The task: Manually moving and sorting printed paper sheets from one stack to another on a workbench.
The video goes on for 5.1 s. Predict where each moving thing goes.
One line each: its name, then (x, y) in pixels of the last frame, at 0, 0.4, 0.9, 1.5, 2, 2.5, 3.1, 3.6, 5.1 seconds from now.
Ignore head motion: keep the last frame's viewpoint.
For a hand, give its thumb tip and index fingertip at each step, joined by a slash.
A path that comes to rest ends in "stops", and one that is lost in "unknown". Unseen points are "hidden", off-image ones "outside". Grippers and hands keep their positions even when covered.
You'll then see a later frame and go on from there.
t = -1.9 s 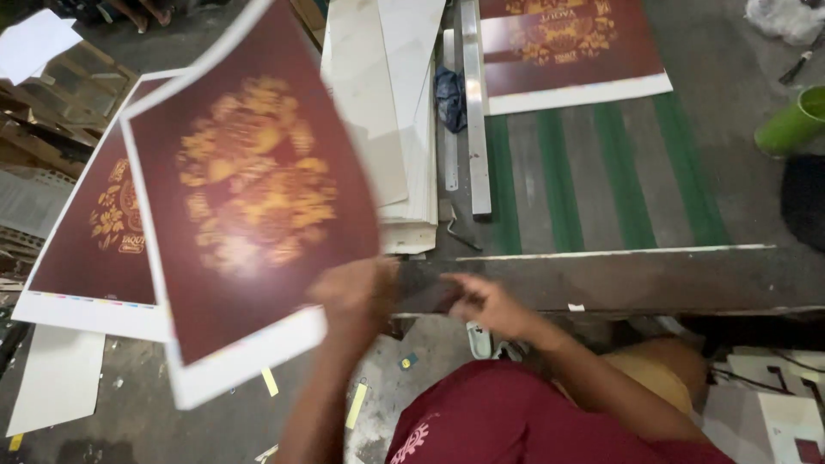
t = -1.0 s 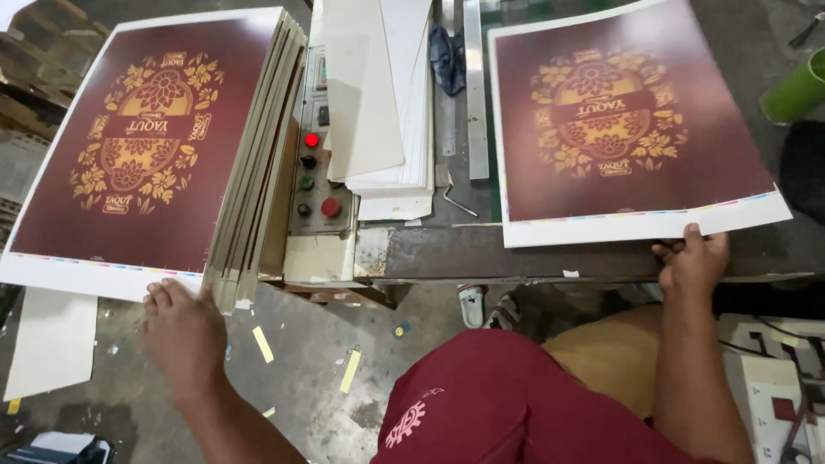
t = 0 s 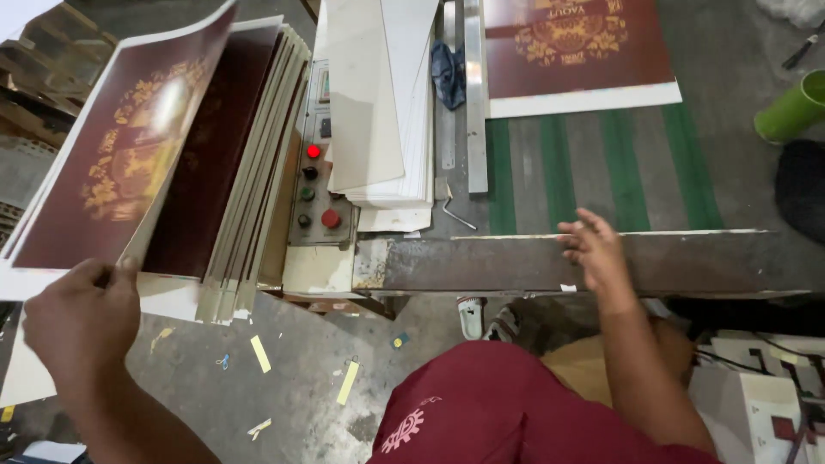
maroon and gold printed sheet: (144, 142) (244, 178) (506, 107) (582, 95) (582, 19) (582, 19) hidden hidden hidden
maroon and gold printed sheet: (213, 168) (213, 168) (213, 168) (213, 168) (144, 152) (369, 132) (608, 134) (581, 96) (521, 27)
maroon and gold printed sheet: hidden hidden hidden hidden (149, 133) (149, 133) (149, 133) (158, 143) (570, 154)
left hand: (130, 262)/(112, 283) (398, 248)/(396, 234) (356, 235)/(350, 220) (209, 284)/(189, 291) (169, 282)/(166, 306) (505, 242)/(494, 238) (222, 266)/(171, 266) (193, 295)/(176, 300) (197, 277)/(168, 284)
right hand: (580, 223)/(585, 210) (449, 276)/(439, 243) (608, 225)/(614, 213) (662, 187)/(664, 181) (619, 186)/(629, 177) (466, 293)/(467, 261) (690, 247)/(697, 234) (654, 183)/(658, 178) (658, 266)/(662, 258)

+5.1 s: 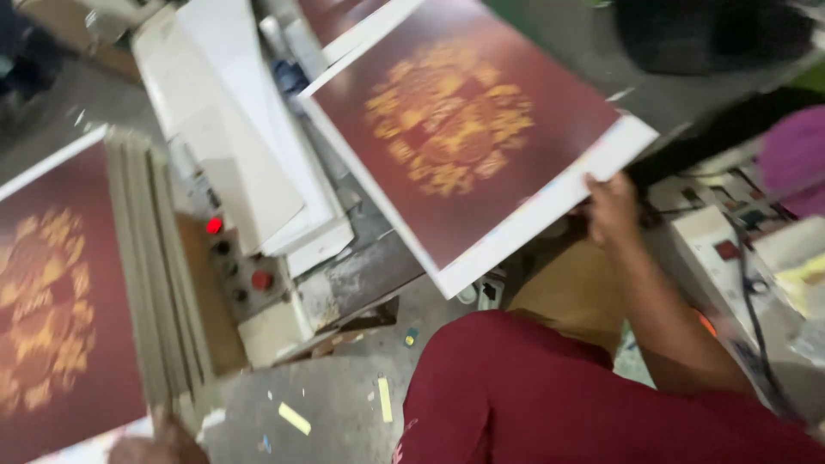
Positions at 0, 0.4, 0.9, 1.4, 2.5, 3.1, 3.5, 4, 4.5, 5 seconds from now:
maroon and gold printed sheet: (449, 117) (458, 108) (413, 43) (371, 34) hidden hidden hidden hidden hidden hidden
maroon and gold printed sheet: (36, 307) (36, 307) (30, 328) outside (461, 87) (418, 48) (310, 5) (310, 5) (310, 5) hidden
maroon and gold printed sheet: hidden hidden hidden outside outside outside outside (232, 246) (432, 120) (434, 94)
maroon and gold printed sheet: hidden hidden hidden hidden hidden hidden outside outside outside (13, 342)
left hand: (170, 423)/(144, 446) (159, 442)/(136, 460) (122, 456)/outside (68, 462)/(69, 458) (162, 418)/(128, 446) (117, 453)/outside (278, 335)/(274, 342) (371, 283)/(345, 274) (144, 435)/outside (115, 455)/outside
right hand: (584, 174)/(584, 164) (599, 156)/(602, 140) (522, 81)/(524, 72) (491, 165)/(490, 149) (592, 159)/(598, 136) (519, 96)/(519, 93) (451, 219)/(444, 204) (454, 227)/(449, 222) (581, 168)/(582, 150) (570, 139)/(571, 126)

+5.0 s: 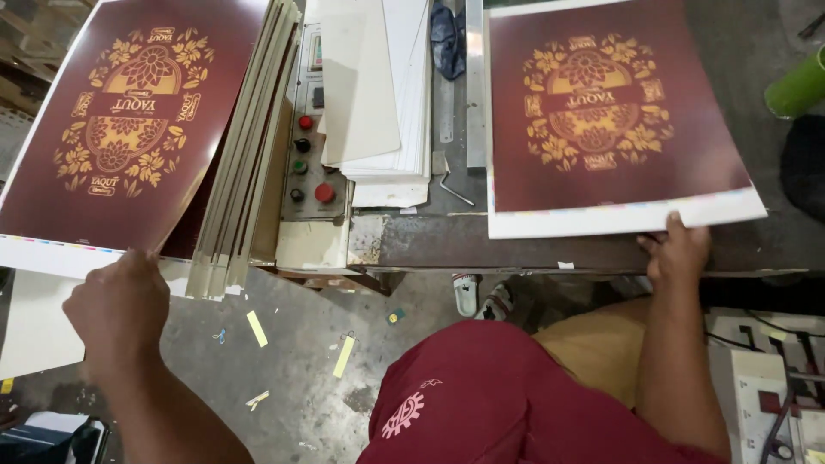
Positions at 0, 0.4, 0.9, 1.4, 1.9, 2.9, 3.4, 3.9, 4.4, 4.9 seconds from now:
maroon and gold printed sheet: (596, 101) (598, 28) outside outside outside hidden hidden hidden hidden hidden
maroon and gold printed sheet: (134, 108) (113, 93) (276, 125) (472, 89) (607, 117) hidden hidden hidden hidden hidden
maroon and gold printed sheet: hidden (71, 109) (71, 109) (71, 109) (71, 109) (348, 95) (406, 123) (443, 141) (541, 73) (568, 54)
left hand: (146, 259)/(140, 283) (108, 259)/(117, 281) (454, 191)/(444, 197) (374, 201)/(372, 182) (197, 258)/(156, 270) (390, 157)/(389, 160) unknown
right hand: (675, 211)/(681, 200) (659, 140)/(660, 137) (469, 259)/(463, 226) (593, 216)/(592, 207) (686, 242)/(694, 230) (734, 308)/(731, 292) unknown

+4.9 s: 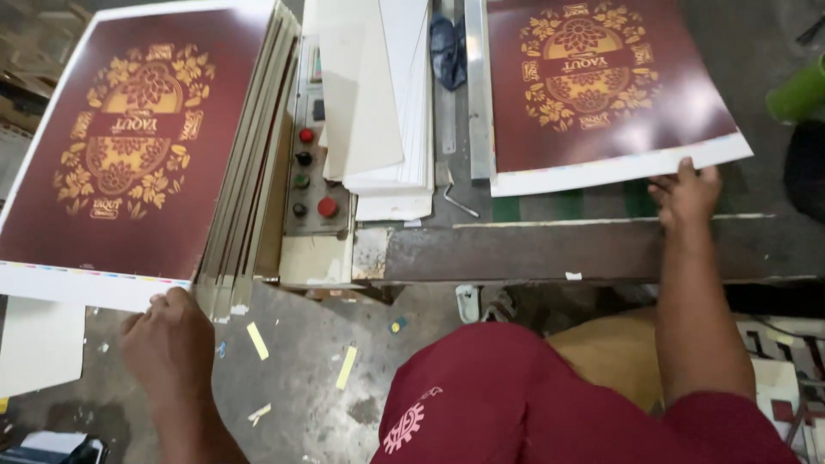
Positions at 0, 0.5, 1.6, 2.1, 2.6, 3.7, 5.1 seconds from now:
maroon and gold printed sheet: (589, 66) (585, 4) (585, 4) hidden hidden hidden hidden
maroon and gold printed sheet: (134, 128) (126, 147) (484, 58) (607, 99) (580, 15) outside hidden
maroon and gold printed sheet: hidden hidden (132, 131) (132, 131) (127, 126) (510, 88) outside
maroon and gold printed sheet: hidden hidden hidden hidden hidden (130, 110) (130, 127)
left hand: (171, 296)/(177, 315) (148, 294)/(140, 323) (468, 238)/(458, 205) (222, 281)/(157, 287) (196, 290)/(198, 303) (393, 211)/(389, 187) (136, 257)/(121, 287)
right hand: (687, 156)/(687, 150) (643, 153)/(648, 151) (565, 217)/(561, 204) (693, 221)/(691, 209) (645, 107)/(637, 105) (628, 211)/(630, 199) (590, 206)/(585, 192)

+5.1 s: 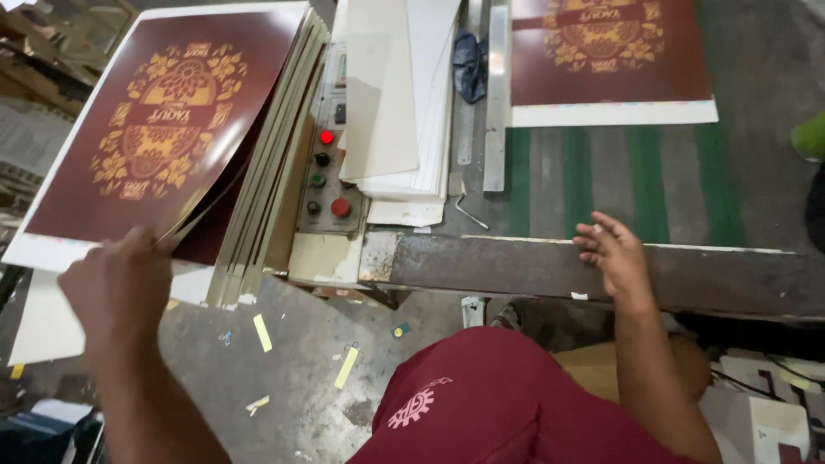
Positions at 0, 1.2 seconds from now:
maroon and gold printed sheet: (168, 119) (627, 91)
left hand: (160, 238)/(143, 265) (246, 225)/(191, 219)
right hand: (598, 228)/(595, 215) (687, 224)/(694, 212)

